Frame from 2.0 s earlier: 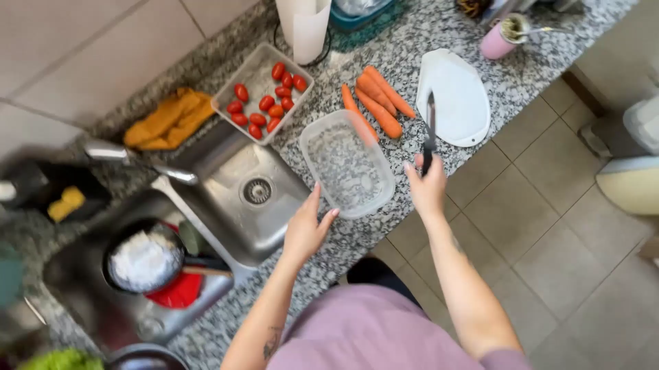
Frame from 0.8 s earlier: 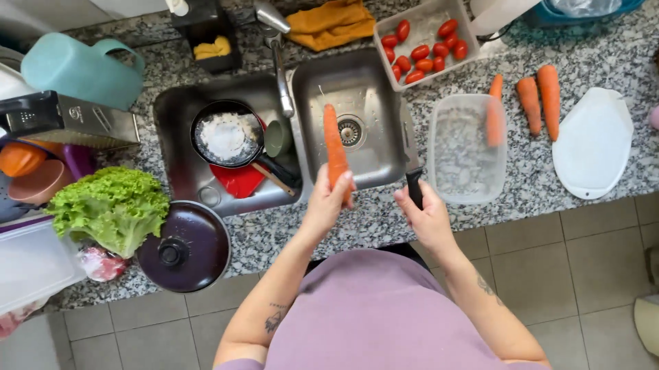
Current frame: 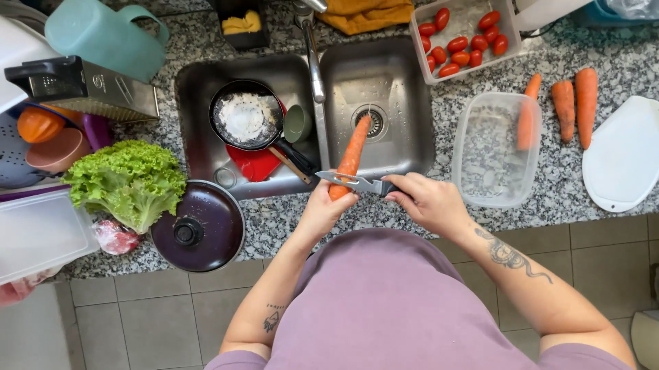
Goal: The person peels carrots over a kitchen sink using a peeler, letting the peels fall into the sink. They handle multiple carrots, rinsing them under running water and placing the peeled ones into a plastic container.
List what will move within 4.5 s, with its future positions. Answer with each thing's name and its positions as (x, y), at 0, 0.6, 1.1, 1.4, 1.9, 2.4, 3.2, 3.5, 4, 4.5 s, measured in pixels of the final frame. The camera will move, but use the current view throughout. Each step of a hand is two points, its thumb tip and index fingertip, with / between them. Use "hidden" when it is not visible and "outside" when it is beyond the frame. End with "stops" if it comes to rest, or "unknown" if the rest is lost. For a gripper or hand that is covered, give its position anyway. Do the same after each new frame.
black-handled peeler: (366, 185) (370, 175) (393, 138) (407, 130) (412, 118) (378, 144) (402, 126) (413, 109) (372, 171) (369, 154)
left hand: (359, 194)/(350, 175) (355, 182)/(342, 169) (354, 194)/(337, 176) (349, 195)/(340, 175) (356, 185)/(344, 165) (357, 179)/(344, 163) (359, 182)/(343, 160) (362, 186)/(348, 160) (360, 186)/(348, 158) (351, 189)/(340, 159)
right hand: (388, 194)/(388, 178) (392, 183)/(391, 171) (412, 151)/(414, 139) (414, 136)/(417, 129) (425, 128)/(429, 119) (394, 154)/(395, 144) (417, 137)/(417, 126) (427, 122)/(430, 114) (392, 179)/(393, 164) (390, 165)/(391, 151)

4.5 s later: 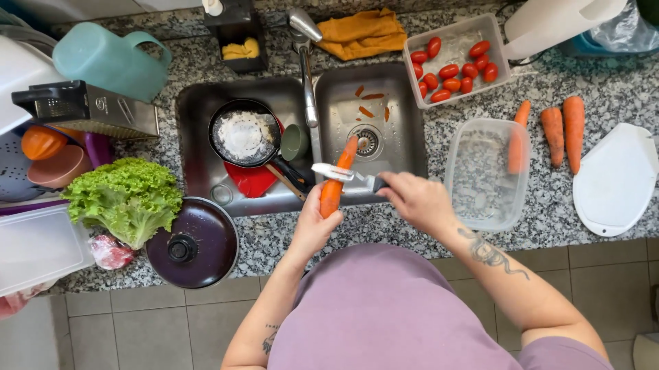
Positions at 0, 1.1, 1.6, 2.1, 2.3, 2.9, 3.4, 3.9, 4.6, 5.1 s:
black-handled peeler: (359, 179) (373, 167) (398, 139) (406, 132) (388, 152) (352, 201) (360, 199) (416, 167) (433, 175) (384, 178)
long carrot: (339, 177) (331, 178) (333, 175) (351, 181) (340, 180) (338, 174) (343, 171) (341, 154) (330, 142) (366, 164)
chrome faucet spout: (308, 87) (308, 87) (308, 87) (308, 87) (308, 87) (308, 87) (308, 87) (311, 98) (297, 91) (295, 82)
left hand: (341, 213)/(332, 182) (348, 211)/(332, 175) (336, 205)/(334, 181) (351, 220)/(345, 187) (348, 212)/(338, 181) (354, 204)/(339, 176) (353, 213)/(339, 176) (334, 192)/(333, 166) (336, 175)/(322, 156) (370, 201)/(364, 175)
right hand: (379, 190)/(381, 176) (392, 179)/(391, 169) (414, 153)/(416, 144) (421, 146)/(425, 135) (408, 166)/(409, 154) (372, 207)/(372, 192) (381, 207)/(381, 191) (421, 180)/(410, 189) (446, 194)/(437, 194) (405, 190)/(399, 172)

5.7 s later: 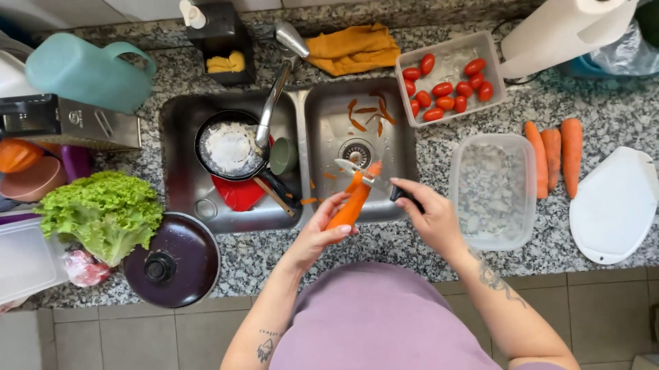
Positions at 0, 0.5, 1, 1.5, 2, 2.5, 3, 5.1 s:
black-handled peeler: (381, 184) (368, 200) (364, 193) (358, 198) (358, 198) (361, 197) (361, 185) hidden
long carrot: (353, 201) (341, 204) (338, 208) (335, 207) (340, 211) (330, 217) (332, 219) hidden
left hand: (349, 230)/(348, 195) (348, 222)/(350, 190) (348, 218)/(341, 180) (346, 219)/(344, 192) (346, 212)/(346, 194) (342, 214)/(331, 181) (340, 213)/(341, 185) outside
right hand: (397, 199)/(392, 182) (392, 213)/(389, 195) (392, 207)/(385, 190) (384, 212)/(376, 192) (385, 209)/(377, 189) (390, 197)/(382, 181) (389, 193)/(383, 176) unknown

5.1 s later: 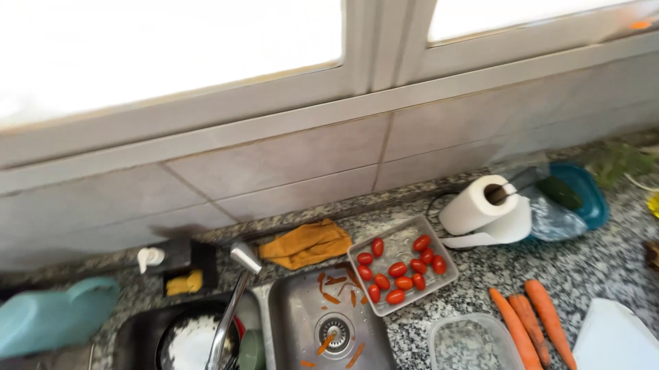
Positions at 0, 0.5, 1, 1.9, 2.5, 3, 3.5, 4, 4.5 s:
black-handled peeler: hidden hidden (632, 164) outside outside outside outside outside outside
white-framed sliding window pane: (175, 62) (115, 64) (88, 75) hidden hidden hidden hidden hidden hidden
left hand: (51, 237)/(57, 251) outside (73, 260)/(63, 242) outside outside outside outside outside outside

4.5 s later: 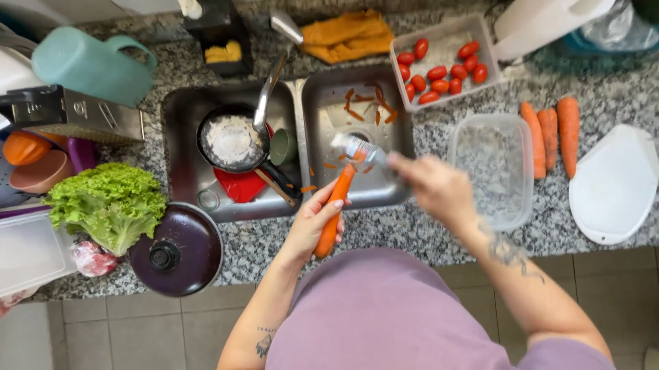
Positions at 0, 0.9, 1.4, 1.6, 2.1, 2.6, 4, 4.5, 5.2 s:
black-handled peeler: (371, 155) (366, 178) (366, 156) (353, 185) (375, 154) (367, 158) (383, 159) (360, 180) (377, 203)
long carrot: (334, 211) (331, 209) (337, 210) (337, 207) (334, 213) (337, 212) (333, 210) (357, 203) (332, 173)
left hand: (341, 201)/(342, 178) (329, 191)/(338, 176) (345, 203)/(344, 173) (344, 202)/(345, 181) (343, 207)/(349, 174) (349, 209)/(348, 170) (337, 198)/(354, 181) (362, 214)/(364, 202) (323, 175)/(315, 174)
right hand: (406, 175)/(390, 161) (387, 192)/(374, 175) (398, 175)/(379, 161) (391, 194)/(368, 185) (409, 179)/(391, 167) (403, 176)/(380, 164) (398, 169)/(390, 155) (361, 195)/(369, 204) (368, 169)/(355, 164)

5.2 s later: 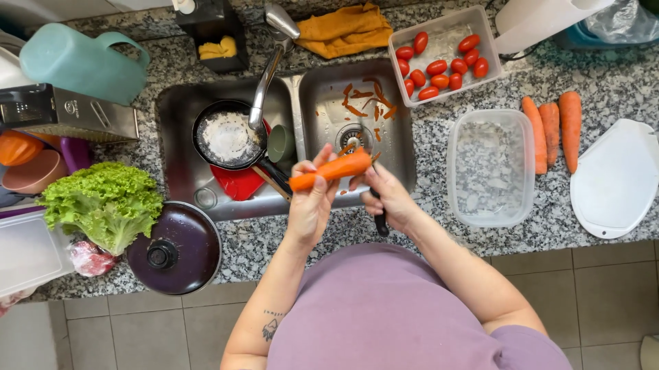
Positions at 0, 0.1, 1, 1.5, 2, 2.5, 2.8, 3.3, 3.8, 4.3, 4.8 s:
black-handled peeler: (377, 200) (379, 163) (374, 142) (355, 172) (378, 145) (347, 181) (338, 183) (356, 174) (357, 167) (354, 184) (400, 138)
long carrot: (332, 171) (341, 174) (333, 183) (333, 184) (335, 186) (323, 195) (314, 195) (328, 194) (334, 190) (338, 191) (334, 197)
left hand: (322, 173)/(314, 172) (328, 183)/(322, 178) (343, 195)/(343, 181) (342, 191)/(335, 175) (344, 196)/(339, 181) (333, 206)/(327, 193) (322, 205)/(321, 190) (335, 209)/(334, 190) (341, 195)/(341, 182) (341, 198)/(343, 182) (343, 211)/(342, 184)
right hand: (368, 166)/(355, 160) (371, 160)/(362, 157) (390, 163)/(385, 143) (380, 190)/(367, 174) (396, 169)/(390, 149) (371, 195)/(360, 180) (364, 207)/(355, 187) (378, 197)/(365, 180) (378, 184)/(371, 168) (380, 205)/(369, 187) (419, 162)/(413, 148)

